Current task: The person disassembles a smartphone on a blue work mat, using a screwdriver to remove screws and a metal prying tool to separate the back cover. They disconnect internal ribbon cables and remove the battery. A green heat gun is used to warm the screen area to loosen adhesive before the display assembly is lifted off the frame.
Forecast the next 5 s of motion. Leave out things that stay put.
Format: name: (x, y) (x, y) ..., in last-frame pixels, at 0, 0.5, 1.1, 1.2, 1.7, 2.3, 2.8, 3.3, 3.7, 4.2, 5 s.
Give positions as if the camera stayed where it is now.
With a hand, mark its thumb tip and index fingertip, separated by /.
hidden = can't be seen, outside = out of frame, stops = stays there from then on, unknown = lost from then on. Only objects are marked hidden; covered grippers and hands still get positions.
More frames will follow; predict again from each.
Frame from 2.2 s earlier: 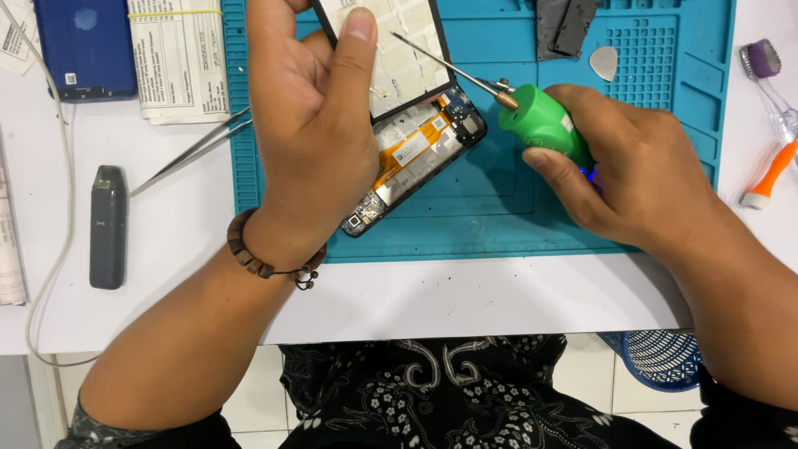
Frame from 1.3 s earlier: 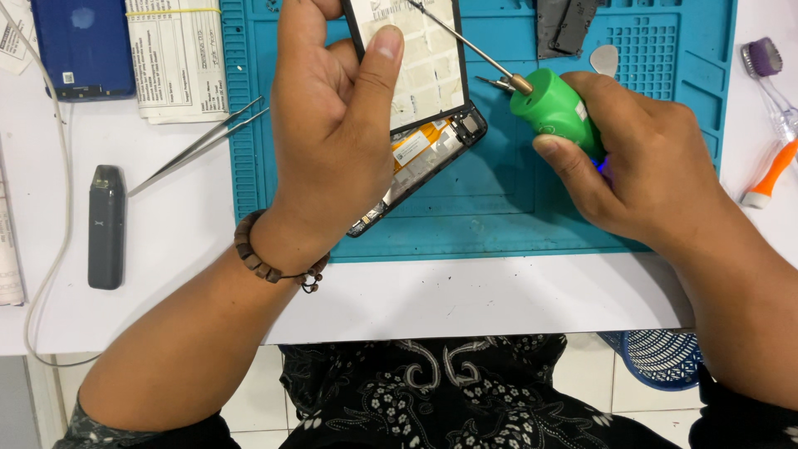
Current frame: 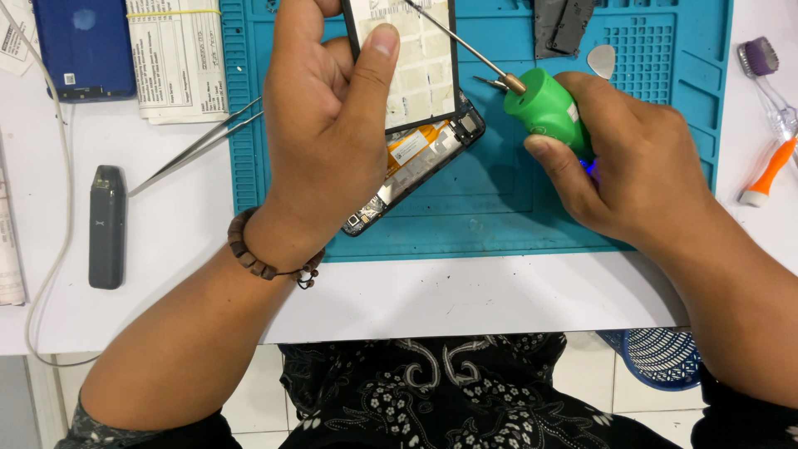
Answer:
flat phone battery with black edges: (405, 56) (395, 60) (387, 67) (386, 71) (400, 83) (374, 53) (349, 27) (348, 26) (352, 26) (360, 26) (376, 30)
green rotary tool with metal rod: (549, 111) (548, 111) (546, 116) (544, 117) (540, 124) (531, 132) (529, 134) (539, 122) (539, 122) (527, 129) (547, 112)
left hand: (387, 39)/(372, 9) (378, 33)/outside (373, 32)/(385, 7) (371, 37)/(388, 20) (386, 71)/(401, 50) (352, 40)/(361, 13) outside (308, 6)/outside (310, 8)/outside (322, 20)/outside (345, 26)/outside
right hand: (539, 148)/(557, 95) (542, 149)/(558, 95) (541, 153)/(557, 97) (539, 155)/(556, 100) (533, 159)/(550, 104) (527, 169)/(541, 109) (524, 170)/(535, 109) (533, 159)/(547, 105) (531, 161)/(544, 108) (523, 165)/(534, 107) (538, 151)/(553, 99)

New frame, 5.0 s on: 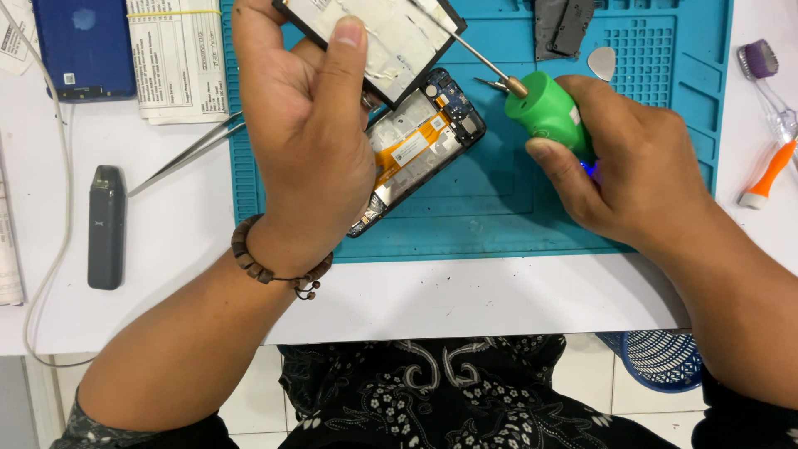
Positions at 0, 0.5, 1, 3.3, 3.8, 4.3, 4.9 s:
flat phone battery with black edges: (379, 31) (382, 32) (392, 38) (534, 108) (530, 123) (520, 88) (546, 141)
left hand: (348, 27)/outside (353, 31)/outside (372, 35)/(344, 8) (486, 73)/(483, 38) (487, 100)/(485, 69) (469, 73)/(469, 32) (508, 145)/(514, 129)
right hand: (539, 153)/(555, 101) (537, 158)/(548, 108) (541, 155)/(553, 103) outside unknown

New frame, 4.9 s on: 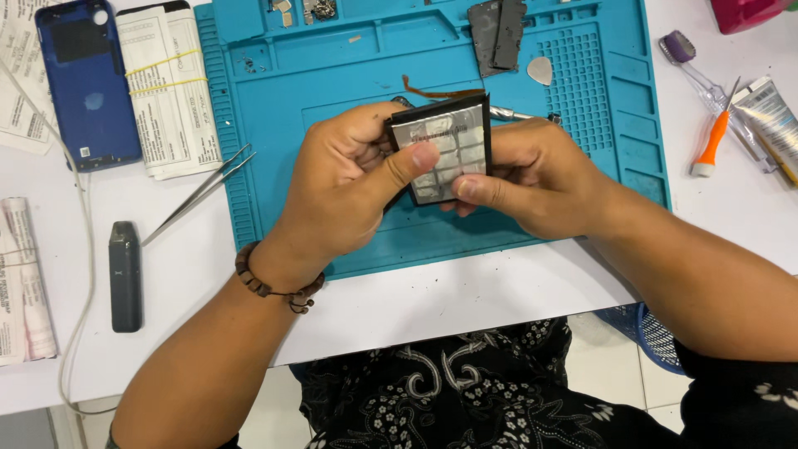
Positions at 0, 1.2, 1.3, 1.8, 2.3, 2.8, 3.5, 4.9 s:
flat phone battery with black edges: (443, 150) (621, 32) (589, 35) stops
black phone frame with orange ribbon cable: (400, 102) (385, 160) (386, 161) (416, 165) (411, 84) (392, 85) (400, 85) (394, 97)
blue phone motherboard: hidden hidden hidden hidden (337, 60) (319, 64) (344, 78) (342, 71)
left hand: (436, 156)/(443, 142) (406, 205)/(372, 131) (408, 206)/(372, 143) (425, 214)/(439, 117) (320, 91)/(309, 8) (388, 142)/(367, 83) (404, 148)/(397, 93) (400, 144)/(356, 65)
right hand: (459, 194)/(441, 188) (620, 19)/(634, 40) (589, 54)/(627, 24) (490, 140)/(485, 76) (512, 112)/(498, 82) (496, 129)/(511, 62) (492, 114)/(502, 102) (485, 134)/(505, 110)

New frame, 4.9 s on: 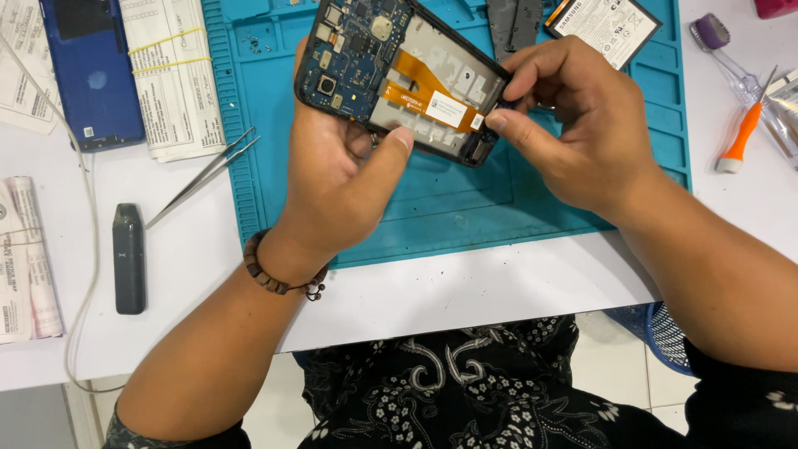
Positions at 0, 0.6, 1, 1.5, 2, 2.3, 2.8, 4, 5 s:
black phone frame with orange ribbon cable: (401, 81) (384, 101) (361, 99) (379, 106) (419, 142) (435, 155) (436, 155) (457, 156) (458, 153)
blue phone motherboard: (347, 52) (355, 43) (338, 38) (368, 45) (423, 81) (442, 95) (444, 98) (454, 126) (450, 117)
flat metal prying pick: (557, 55) (557, 55) (557, 55) (557, 55) (558, 58) (559, 58) (567, 67) (504, 120) (506, 116)
left hand: (406, 131)/(362, 47) (384, 100)/(371, 57) (358, 88)/(345, 46) (385, 97)/(370, 47) (426, 131)/(420, 66) (441, 141)/(444, 78) (441, 143)/(442, 92) (469, 171)/(450, 90) (465, 161)/(443, 73)
right hand: (496, 123)/(517, 98) (525, 101)/(564, 43) (566, 61)/(568, 59) (578, 71)/(566, 54) (585, 79)/(573, 50) (589, 78)/(567, 49) (581, 88)/(584, 68) (509, 120)/(540, 115) (517, 114)/(527, 105)

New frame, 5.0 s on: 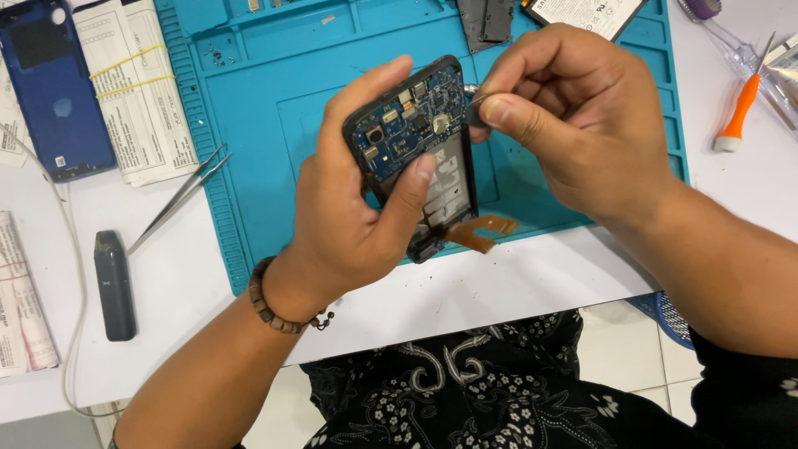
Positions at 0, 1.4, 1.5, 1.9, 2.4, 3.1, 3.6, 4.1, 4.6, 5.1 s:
black phone frame with orange ribbon cable: (421, 160) (412, 179) (417, 183) (418, 182) (394, 173) (355, 141) (356, 139) (401, 153) (430, 146) (436, 141)
blue phone motherboard: (409, 122) (410, 120) (420, 126) (455, 80) (463, 62) (477, 64) (443, 137) hidden hidden hidden
left hand: (428, 168)/(399, 75) (435, 167)/(395, 87) (443, 177)/(407, 94) (444, 176)/(419, 93) (402, 147)/(383, 70) (364, 112)/(316, 39) (363, 122)/(302, 33) (406, 145)/(356, 56) (427, 184)/(382, 43) (404, 179)/(380, 43)
right hand: (486, 110)/(496, 100) (475, 146)/(470, 123) (471, 143)/(467, 133) (506, 89)/(516, 89) (513, 77)/(517, 79) (514, 54)/(522, 68) (464, 132)/(472, 134) (446, 164)/(473, 172) (460, 143)/(454, 164) (465, 135)/(457, 154)

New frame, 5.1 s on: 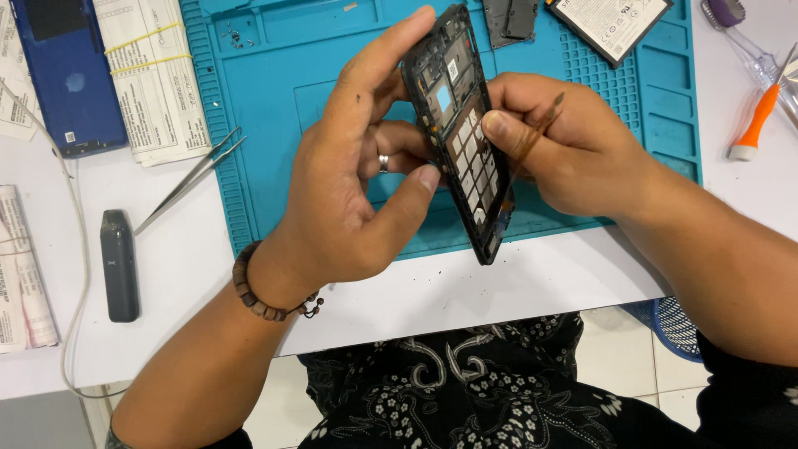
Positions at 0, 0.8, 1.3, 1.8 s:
left hand: (429, 169)/(417, 30) (432, 162)/(419, 31) (428, 155)/(419, 30) (413, 149)/(419, 35)
right hand: (488, 129)/(478, 149) (494, 119)/(493, 137) (498, 111)/(489, 125) (495, 117)/(499, 136)

